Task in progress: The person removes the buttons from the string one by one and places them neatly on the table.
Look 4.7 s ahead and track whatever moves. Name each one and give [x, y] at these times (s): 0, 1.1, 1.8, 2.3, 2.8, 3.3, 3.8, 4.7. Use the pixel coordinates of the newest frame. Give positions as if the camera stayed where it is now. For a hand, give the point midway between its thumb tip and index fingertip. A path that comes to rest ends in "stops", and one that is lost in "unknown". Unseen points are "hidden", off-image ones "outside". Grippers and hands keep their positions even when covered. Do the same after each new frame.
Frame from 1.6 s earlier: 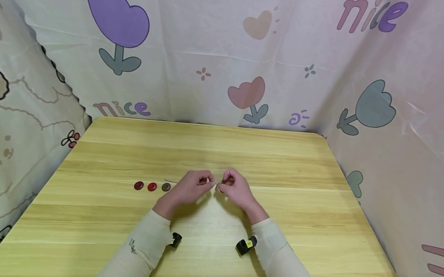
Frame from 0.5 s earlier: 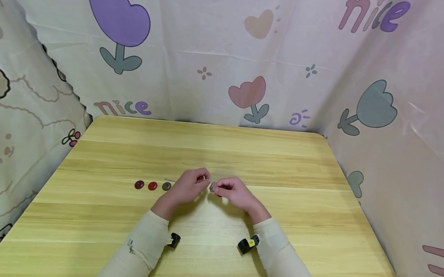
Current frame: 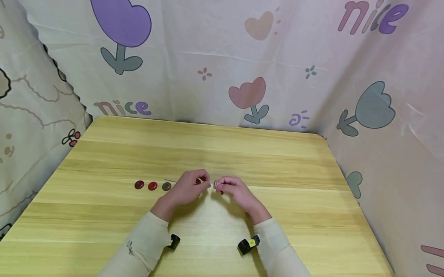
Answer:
pale pink button: [215, 185] [213, 186] [206, 184] [199, 182] [193, 180] [187, 180] [180, 177] [168, 177]
thin beige string: [171, 181] [174, 183] [211, 186] [207, 184] [204, 184] [201, 183] [198, 182] [192, 182]
left hand: [204, 185] [209, 191] [203, 188] [195, 186] [189, 184] [184, 182] [176, 181] [163, 180]

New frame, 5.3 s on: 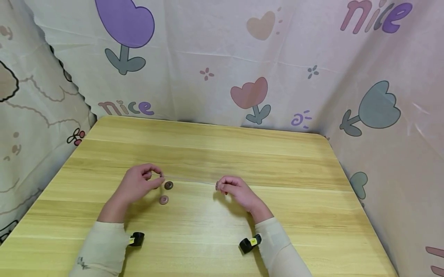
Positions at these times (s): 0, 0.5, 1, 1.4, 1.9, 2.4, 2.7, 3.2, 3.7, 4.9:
pale pink button: [162, 175] [157, 175] [148, 175] [142, 178] [149, 190] [151, 196] [152, 198] stops
thin beige string: [190, 182] [189, 181] [188, 181] [190, 189] [190, 188] [190, 189] [190, 189] [190, 188] [190, 189] [197, 189]
left hand: [157, 179] [152, 179] [143, 178] [137, 180] [143, 193] [146, 199] [146, 200] [147, 200] [152, 192] [183, 186]

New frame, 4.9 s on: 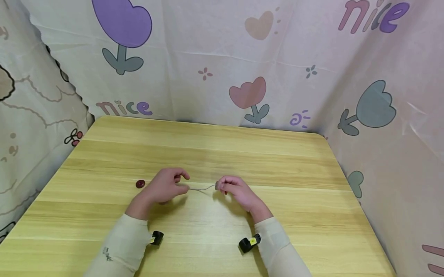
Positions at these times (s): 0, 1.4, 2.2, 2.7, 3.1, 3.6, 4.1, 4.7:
pale pink button: [216, 185] [216, 186] [216, 185] [214, 186] [208, 185] [200, 183] [191, 181] [181, 178]
thin beige string: [196, 189] [212, 186] [175, 186] [175, 186] [214, 187] [209, 186] [205, 185] [200, 185]
left hand: [182, 186] [204, 191] [213, 190] [212, 191] [205, 190] [196, 188] [187, 185] [177, 182]

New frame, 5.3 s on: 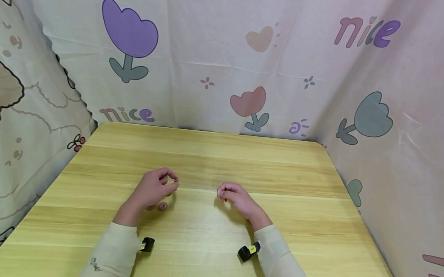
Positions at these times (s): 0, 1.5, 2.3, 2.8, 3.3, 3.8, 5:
pale pink button: [176, 181] [155, 179] [145, 179] [139, 187] [139, 196] [139, 199] [139, 204]
thin beige string: [198, 189] [188, 187] [185, 186] [191, 194] stops
left hand: [171, 184] [149, 182] [139, 181] [133, 190] [134, 200] [134, 203] [135, 194]

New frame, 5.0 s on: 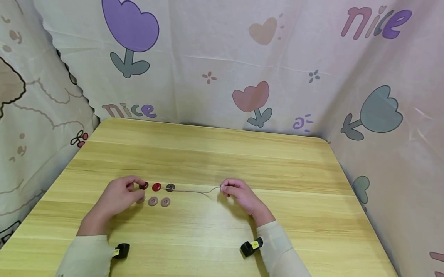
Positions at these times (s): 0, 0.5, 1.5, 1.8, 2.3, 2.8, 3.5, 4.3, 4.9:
red button: [228, 195] [229, 195] [228, 195] [228, 195] [227, 195] [223, 195] [213, 185] stops
thin beige string: [193, 192] [193, 191] [196, 192] [207, 192] [216, 186] [215, 186] [211, 189] [212, 183] [214, 182]
left hand: [138, 190] [153, 177] [188, 178] [198, 183] [209, 190] [206, 185] [206, 181] [208, 181] [210, 182]

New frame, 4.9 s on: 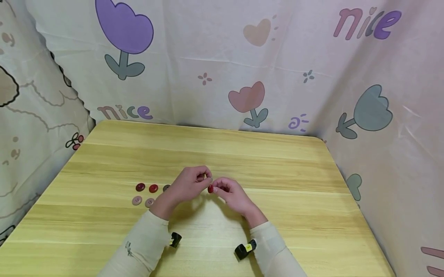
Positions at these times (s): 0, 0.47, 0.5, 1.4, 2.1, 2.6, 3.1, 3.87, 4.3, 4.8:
red button: [210, 189] [213, 188] [214, 188] [214, 188] [214, 187] [214, 188] [213, 186] [200, 181] [191, 179] [180, 177]
thin beige string: [211, 182] [202, 189] [202, 189] [200, 198] [209, 188] [171, 194] [171, 194] [209, 186] [205, 185] [199, 184]
left hand: [206, 182] [199, 182] [198, 182] [198, 188] [204, 188] [205, 186] [211, 190] [196, 185] [187, 183] [176, 181]

